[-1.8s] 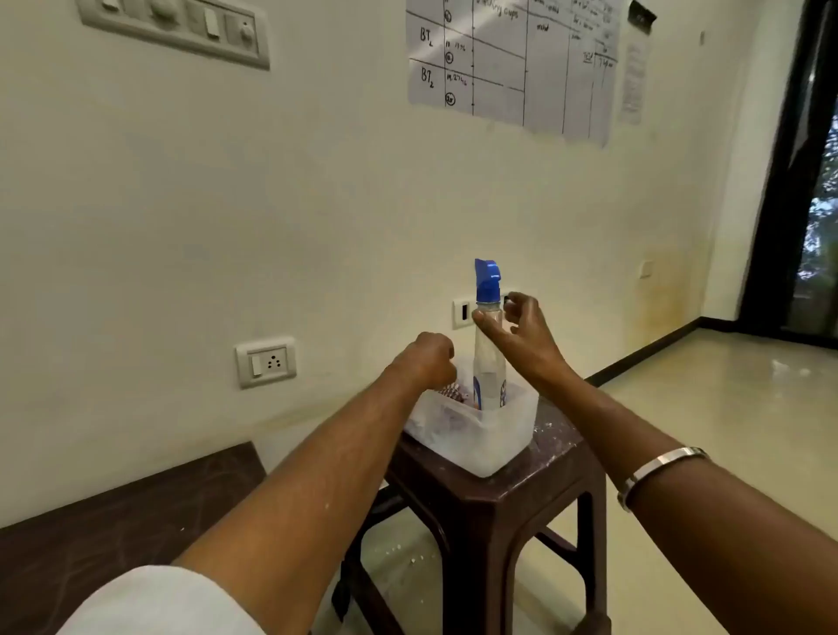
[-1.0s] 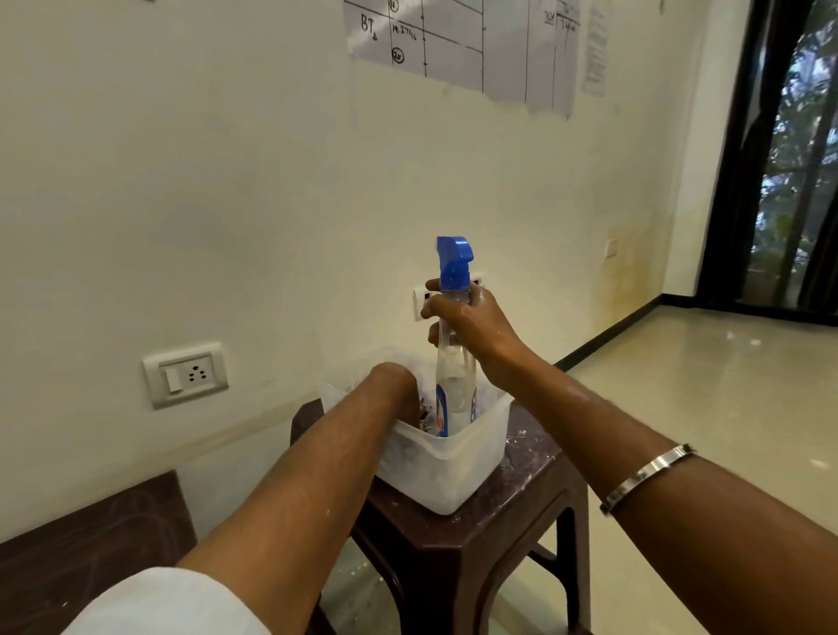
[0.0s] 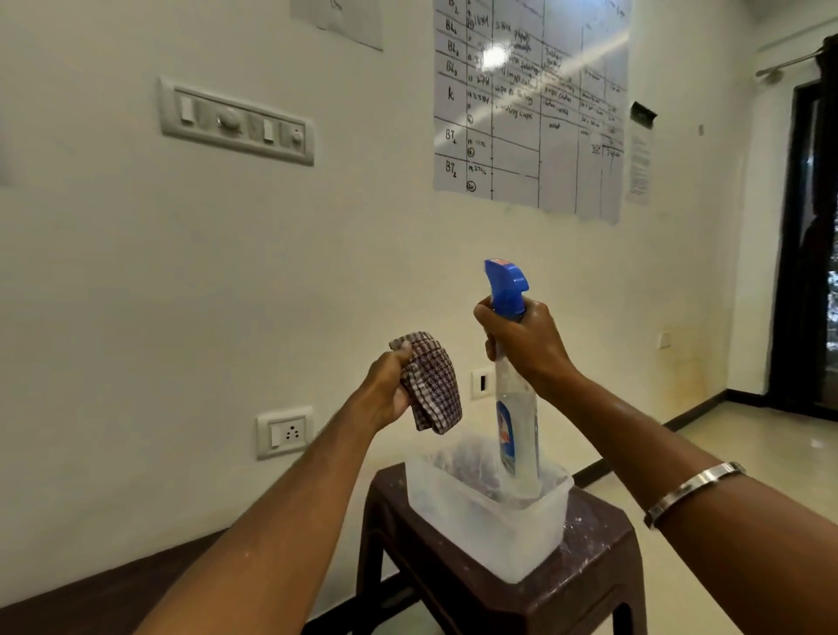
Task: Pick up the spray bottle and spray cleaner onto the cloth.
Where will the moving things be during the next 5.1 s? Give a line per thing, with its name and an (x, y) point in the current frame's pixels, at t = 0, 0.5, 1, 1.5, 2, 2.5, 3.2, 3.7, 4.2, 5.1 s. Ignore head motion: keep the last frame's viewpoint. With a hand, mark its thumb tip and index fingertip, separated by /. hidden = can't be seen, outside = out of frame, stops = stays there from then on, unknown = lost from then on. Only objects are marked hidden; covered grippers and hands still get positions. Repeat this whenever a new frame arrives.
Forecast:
clear spray bottle with blue nozzle: (515, 389) (421, 475) (383, 489) (383, 521) (391, 543) (415, 545) (427, 495) (485, 371) (523, 425) (519, 402)
checkered cloth: (429, 381) (317, 362) (264, 373) (262, 374) (260, 378) (258, 372) (291, 365) (416, 347) (476, 401) (428, 391)
left hand: (411, 350)/(429, 350) (316, 324)/(346, 327) (267, 328)/(297, 332) (267, 331)/(296, 334) (266, 333)/(294, 336) (264, 329)/(291, 331) (292, 321)/(321, 325) (402, 302)/(416, 309) (459, 355)/(463, 362) (401, 339)/(417, 346)
right hand: (476, 307)/(484, 314) (351, 372)/(361, 390) (317, 390)/(326, 403) (316, 426)/(324, 433) (317, 447)/(323, 451) (342, 449)/(350, 456) (358, 395)/(364, 398) (446, 270)/(462, 287) (494, 340)/(511, 356) (488, 375)/(560, 350)

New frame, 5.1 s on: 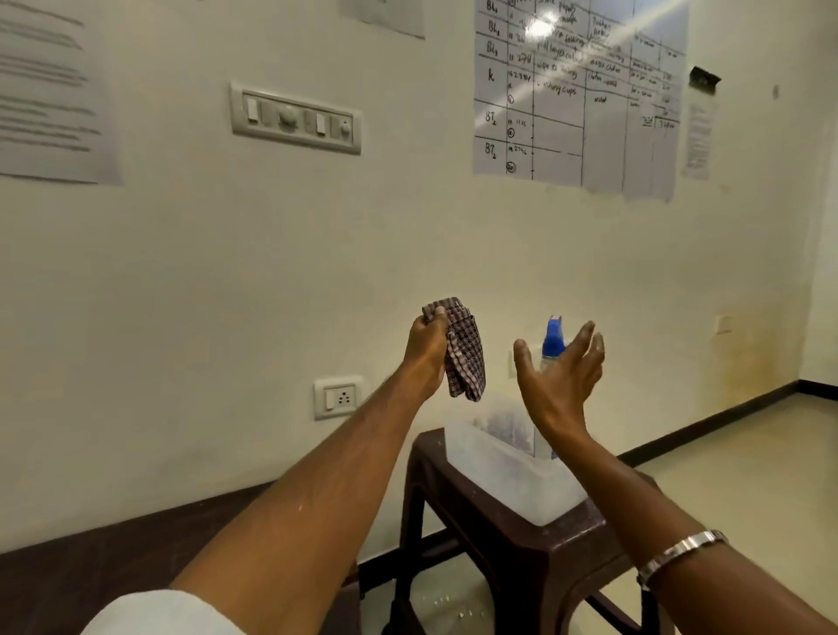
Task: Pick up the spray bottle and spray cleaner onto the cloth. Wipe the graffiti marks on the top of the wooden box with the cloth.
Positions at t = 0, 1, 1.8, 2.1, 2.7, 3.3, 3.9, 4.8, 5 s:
checkered cloth: (462, 348) (304, 431) (298, 453) (297, 463) (275, 480) (275, 482) (284, 484) (291, 489) (275, 499)
left hand: (441, 310)/(455, 317) (278, 398)/(301, 401) (218, 558)/(217, 540) (225, 562)/(217, 547) (224, 565)/(214, 551) (225, 567)/(211, 556) (226, 565)/(212, 552) stops
right hand: (518, 342)/(588, 320) (310, 402)/(299, 402) (298, 471)/(305, 451) (299, 476)/(307, 458) (271, 479)/(277, 466) (272, 482)/(279, 468) (281, 486)/(287, 470) (285, 497)/(294, 478) (270, 506)/(276, 484)

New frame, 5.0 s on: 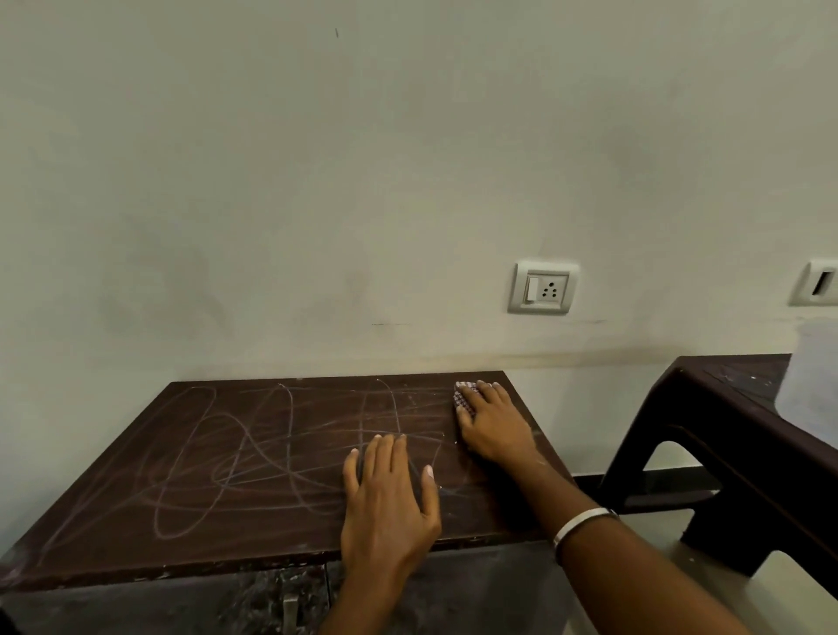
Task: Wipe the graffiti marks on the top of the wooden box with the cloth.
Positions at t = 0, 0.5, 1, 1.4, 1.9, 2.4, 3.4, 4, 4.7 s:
checkered cloth: (463, 397) (472, 404) (507, 411) (495, 422) (476, 442) (504, 451) (407, 463) (389, 452) (390, 431)
left hand: (430, 466)/(405, 437) (429, 466)/(405, 437) (430, 465)/(404, 437) (427, 466)/(402, 439) (426, 466)/(402, 442) (429, 467)/(404, 442) (342, 481)/(328, 447) (342, 481)/(330, 441) (343, 480)/(331, 440)
right hand: (461, 404)/(463, 380) (468, 415)/(474, 388) (502, 424)/(507, 398) (494, 432)/(497, 403) (471, 455)/(477, 419) (499, 464)/(507, 428) (398, 480)/(411, 438) (378, 466)/(392, 426) (379, 449)/(394, 412)

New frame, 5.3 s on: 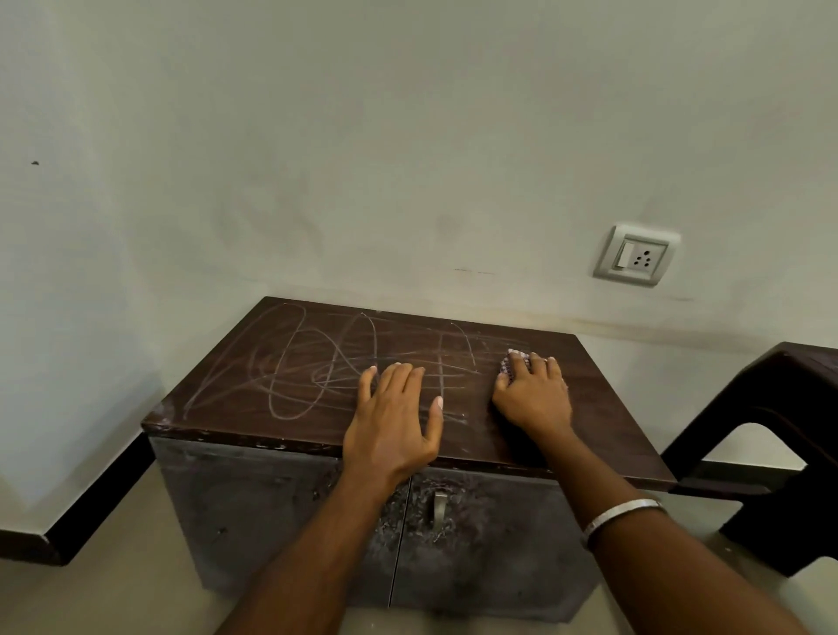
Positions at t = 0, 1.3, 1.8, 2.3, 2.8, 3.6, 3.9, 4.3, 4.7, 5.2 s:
checkered cloth: (511, 363) (519, 352) (467, 341) (470, 332) (488, 330) (504, 325) (423, 313) (465, 320) (417, 326) (419, 335)
left hand: (439, 396)/(422, 365) (438, 393)/(423, 361) (437, 391)/(422, 361) (435, 391)/(422, 359) (437, 392)/(424, 360) (437, 390)/(425, 357) (429, 386)/(417, 355) (400, 381)/(392, 356) stops
right hand: (502, 370)/(516, 348) (515, 356)/(523, 335) (464, 346)/(472, 323) (465, 341)/(476, 325) (482, 335)/(494, 323) (498, 333)/(510, 320) (411, 321)/(425, 307) (457, 325)/(470, 314) (411, 335)/(421, 320) (407, 346)/(419, 331)

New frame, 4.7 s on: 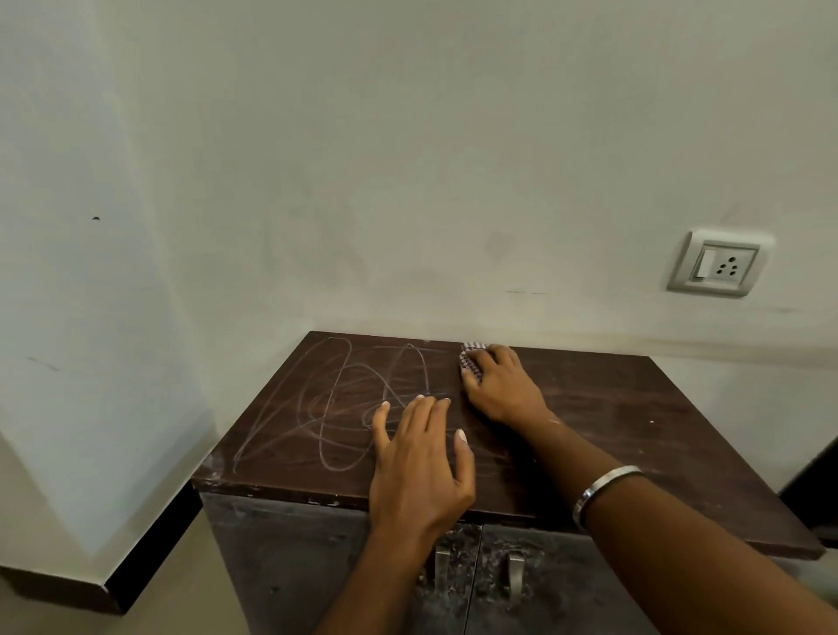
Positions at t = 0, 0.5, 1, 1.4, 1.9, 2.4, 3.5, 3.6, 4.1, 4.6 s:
checkered cloth: (470, 356) (473, 367) (542, 378) (485, 395) (562, 410) (532, 430) (389, 425) (381, 424) (425, 412) (434, 401)
left hand: (461, 427)/(450, 397) (464, 429)/(450, 398) (463, 430)/(448, 396) (460, 429)/(445, 397) (437, 429)/(422, 400) (405, 428)/(392, 401) (314, 421)/(311, 401) stops
right hand: (465, 368)/(473, 350) (462, 380)/(473, 362) (531, 390)/(543, 370) (478, 409)/(486, 382) (545, 427)/(557, 399) (520, 451)/(530, 415) (360, 448)/(386, 409) (350, 448)/(376, 407) (401, 431)/(426, 398) (417, 415)/(436, 385)

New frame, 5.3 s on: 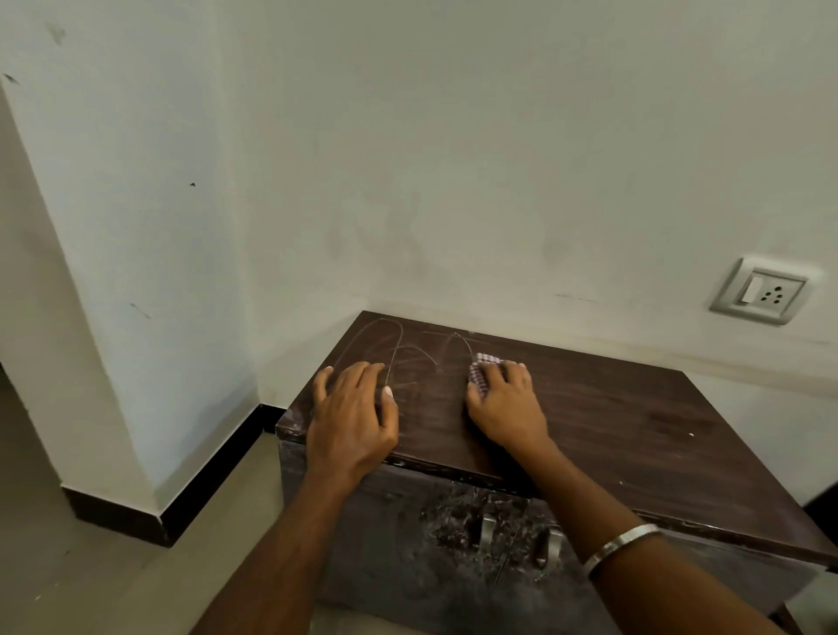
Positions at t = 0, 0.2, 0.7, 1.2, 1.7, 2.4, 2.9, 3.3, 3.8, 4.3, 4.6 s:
checkered cloth: (483, 371) (507, 368) (465, 351) (429, 334) (467, 331) (455, 327) (428, 333) (384, 347) (449, 354) (425, 377) (445, 382)
left hand: (386, 388)/(381, 369) (388, 388)/(381, 370) (387, 387)/(383, 368) (388, 388)/(385, 368) (391, 388)/(386, 370) (365, 385)/(365, 364) (359, 386)/(358, 367) (360, 384)/(361, 367) (358, 385)/(357, 366) (351, 383)/(352, 365) (351, 384)/(352, 366)
right hand: (474, 380)/(486, 360) (496, 378)/(511, 360) (456, 362)/(468, 343) (415, 346)/(429, 326) (451, 341)/(469, 324) (437, 338)/(455, 325) (417, 342)/(431, 324) (369, 362)/(385, 336) (430, 367)/(448, 344) (411, 395)/(424, 363) (422, 396)/(441, 366)

